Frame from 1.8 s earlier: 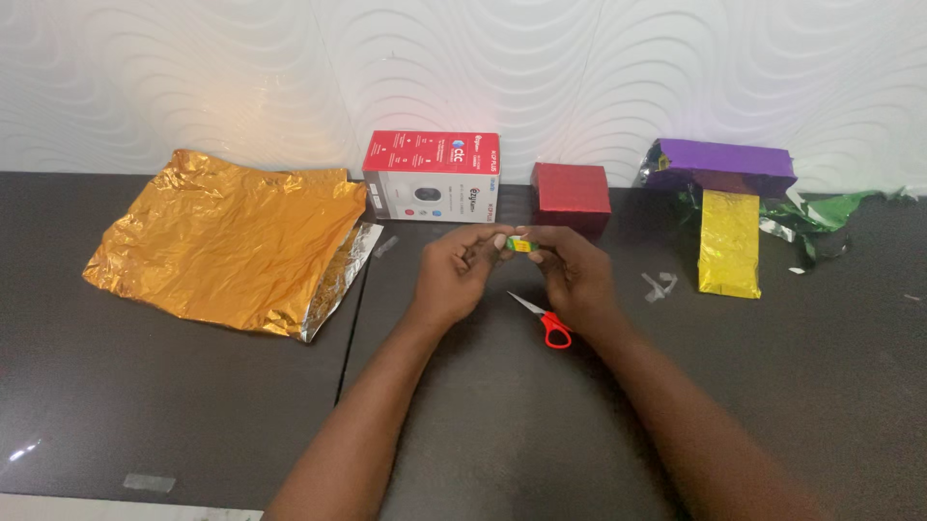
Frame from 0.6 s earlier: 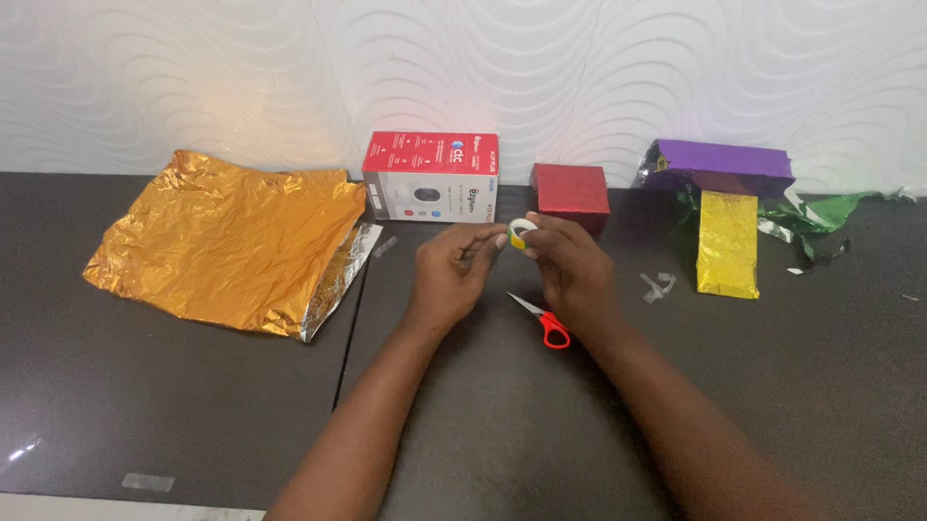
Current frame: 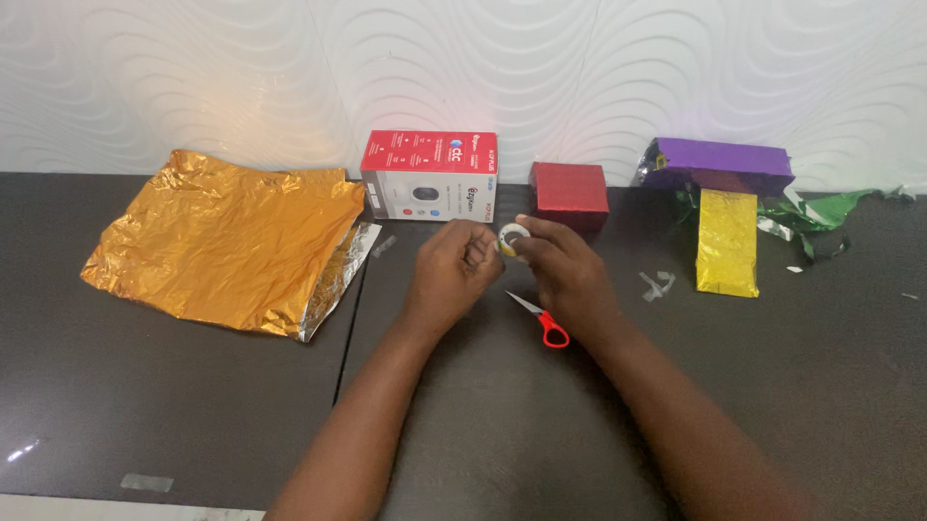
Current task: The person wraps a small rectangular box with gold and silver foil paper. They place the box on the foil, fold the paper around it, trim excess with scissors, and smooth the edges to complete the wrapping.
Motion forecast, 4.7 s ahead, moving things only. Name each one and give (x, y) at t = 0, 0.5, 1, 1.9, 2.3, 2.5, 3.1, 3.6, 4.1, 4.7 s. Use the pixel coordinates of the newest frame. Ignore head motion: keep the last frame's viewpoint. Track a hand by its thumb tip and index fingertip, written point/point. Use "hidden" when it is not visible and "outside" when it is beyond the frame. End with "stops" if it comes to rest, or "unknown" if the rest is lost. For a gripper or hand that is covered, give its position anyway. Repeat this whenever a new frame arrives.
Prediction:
small yellow-green tape roll: (513, 239) (526, 233) (519, 234) (524, 243) (551, 239) (576, 250) (567, 252) stops
red and white product box: (430, 175) (430, 175) (430, 175) (430, 175) (430, 175) (430, 175) (430, 179) (460, 190) (474, 198) (465, 191)
left hand: (494, 252)/(486, 243) (489, 234)/(493, 233) (503, 243)/(502, 229) (501, 242)/(509, 249) (465, 214)/(466, 218) (466, 219)/(461, 231) (421, 215)/(394, 195) (417, 205)/(365, 185) (452, 221)/(396, 193) (463, 228)/(399, 195)
right hand: (529, 255)/(518, 239) (539, 244)/(536, 225) (537, 249)/(526, 234) (542, 255)/(537, 244) (572, 257)/(563, 241) (596, 257)/(580, 247) (504, 304)/(507, 287) (507, 296)/(511, 280) (508, 285)/(510, 261) (515, 269)/(522, 230)

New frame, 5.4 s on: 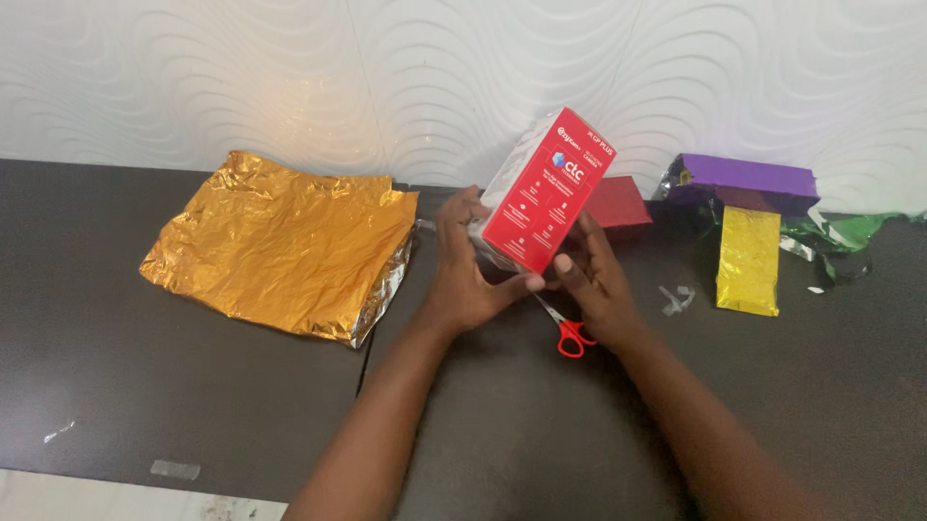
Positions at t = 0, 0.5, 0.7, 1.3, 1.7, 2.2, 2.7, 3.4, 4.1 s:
red and white product box: (542, 191) (529, 230) (515, 244) (497, 240) (501, 239) (529, 224) stops
red-handled scissors: (566, 329) (566, 329) (566, 329) (555, 337) hidden hidden hidden (605, 314) (605, 314)
gold and silver foil sheet: (287, 247) (287, 247) (287, 247) (287, 247) (287, 247) (287, 247) (270, 261) (280, 249) (264, 254)
left hand: (540, 280)/(479, 205) (489, 239)/(479, 241) (480, 224)/(465, 226) (457, 227)/(446, 208) (461, 232)/(447, 215) (485, 254)/(481, 237) (421, 243)/(403, 211) (378, 212)/(373, 209) (304, 216)/(301, 217)
right hand: (562, 259)/(572, 203) (585, 249)/(561, 208) (589, 250)/(564, 216) (551, 335)/(536, 253) (581, 294)/(568, 247) (522, 286)/(561, 220) (531, 276)/(566, 222) (501, 313)/(499, 285) (381, 316)/(377, 261)

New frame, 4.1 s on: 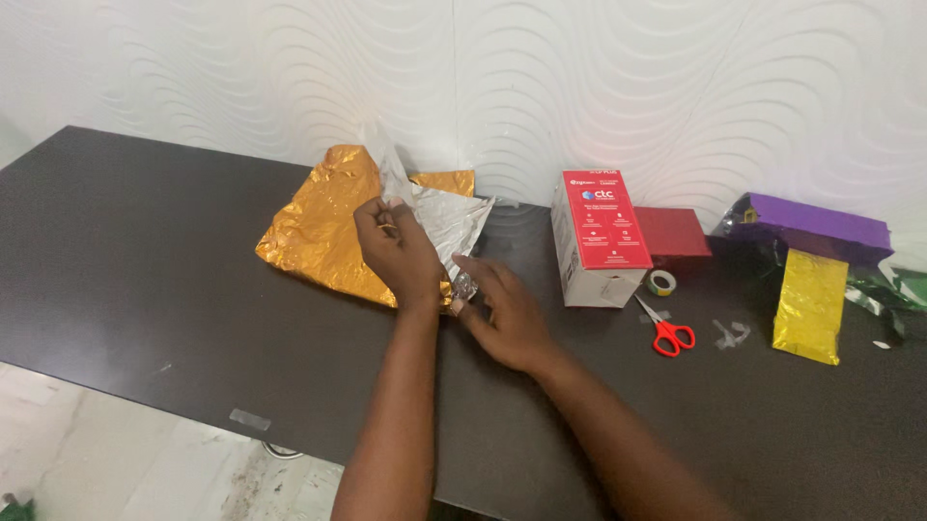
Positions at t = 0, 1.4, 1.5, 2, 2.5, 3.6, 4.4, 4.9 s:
gold and silver foil sheet: (369, 232) (369, 249) (371, 250) (361, 246) (357, 255) (280, 289) (293, 305) (303, 302)
left hand: (395, 205)/(391, 205) (287, 285)/(241, 273) (367, 265)/(357, 245) (445, 249)/(437, 254) (290, 159)/(250, 162) (152, 265)/(126, 241) (280, 308)/(306, 267) (260, 308)/(296, 245)
right hand: (452, 304)/(455, 253) (479, 308)/(471, 304) (472, 313)/(467, 312) (469, 321)/(459, 316) (467, 350)/(462, 337) (463, 337)/(451, 295) (478, 308)/(479, 302) (489, 286)/(500, 270)

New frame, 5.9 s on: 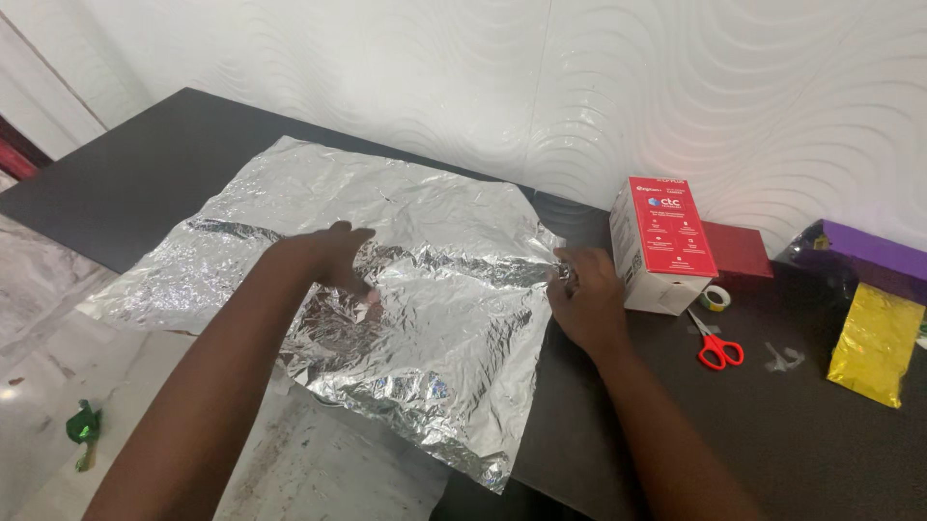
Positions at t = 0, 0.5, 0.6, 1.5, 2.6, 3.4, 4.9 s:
red and white product box: (662, 245) (662, 245) (662, 245) (662, 245) (653, 243) (559, 242) (566, 247)
gold and silver foil sheet: (356, 287) (360, 290) (362, 291) (360, 290) (381, 297) (424, 309) (427, 294)
left hand: (368, 300)/(370, 230) (493, 277)/(472, 227) (490, 278)/(466, 220) (471, 236)/(461, 207) (537, 300)/(524, 244) (498, 199)/(508, 202) (509, 261)/(509, 229)
right hand: (553, 276)/(561, 252) (557, 269)/(567, 250) (560, 266)/(572, 248) (529, 294)/(517, 282) (630, 259)/(667, 229) (595, 248)/(603, 240) (632, 244)/(614, 263)

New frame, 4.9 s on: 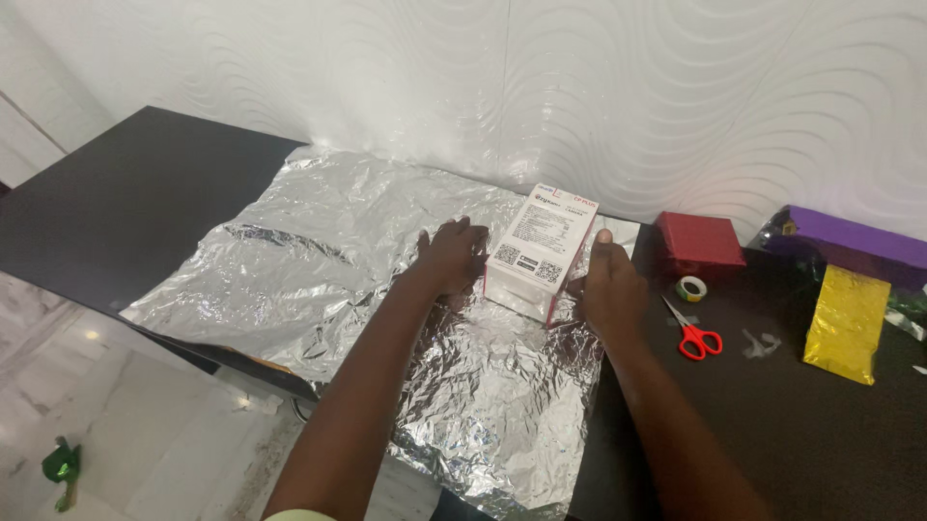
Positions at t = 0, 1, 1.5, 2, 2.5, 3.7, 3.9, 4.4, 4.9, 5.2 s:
left hand: (486, 262)/(484, 229) (452, 254)/(426, 217) (425, 262)/(399, 219) (416, 252)/(389, 209) (384, 231)/(386, 221) (385, 249)/(375, 218) (383, 248)/(373, 216) (384, 243)/(371, 213) (345, 240)/(338, 219) (350, 240)/(339, 212)
right hand: (603, 236)/(589, 256) (586, 278)/(588, 265) (596, 263)/(592, 251) (580, 268)/(588, 251) (572, 277)/(568, 261) (508, 295)/(510, 283) (433, 385)/(424, 319) (440, 404)/(428, 335) stops

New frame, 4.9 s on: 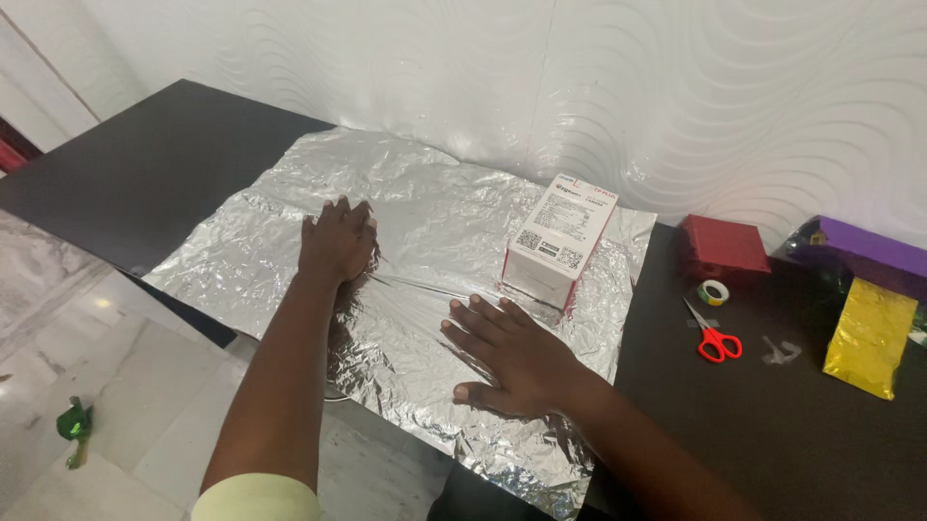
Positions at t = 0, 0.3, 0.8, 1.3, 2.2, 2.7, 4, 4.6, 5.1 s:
left hand: (370, 225)/(363, 204) (374, 226)/(365, 198) (374, 220)/(359, 199) (390, 235)/(367, 206) (399, 245)/(376, 207) (387, 229)/(367, 197) (391, 242)/(375, 206) stops
right hand: (457, 395)/(449, 325) (459, 398)/(446, 329) (460, 399)/(444, 337) (414, 401)/(405, 329) (372, 387)/(367, 317) (375, 391)/(369, 322) (376, 321)/(400, 252) (372, 329)/(374, 283) (372, 330)/(373, 281)

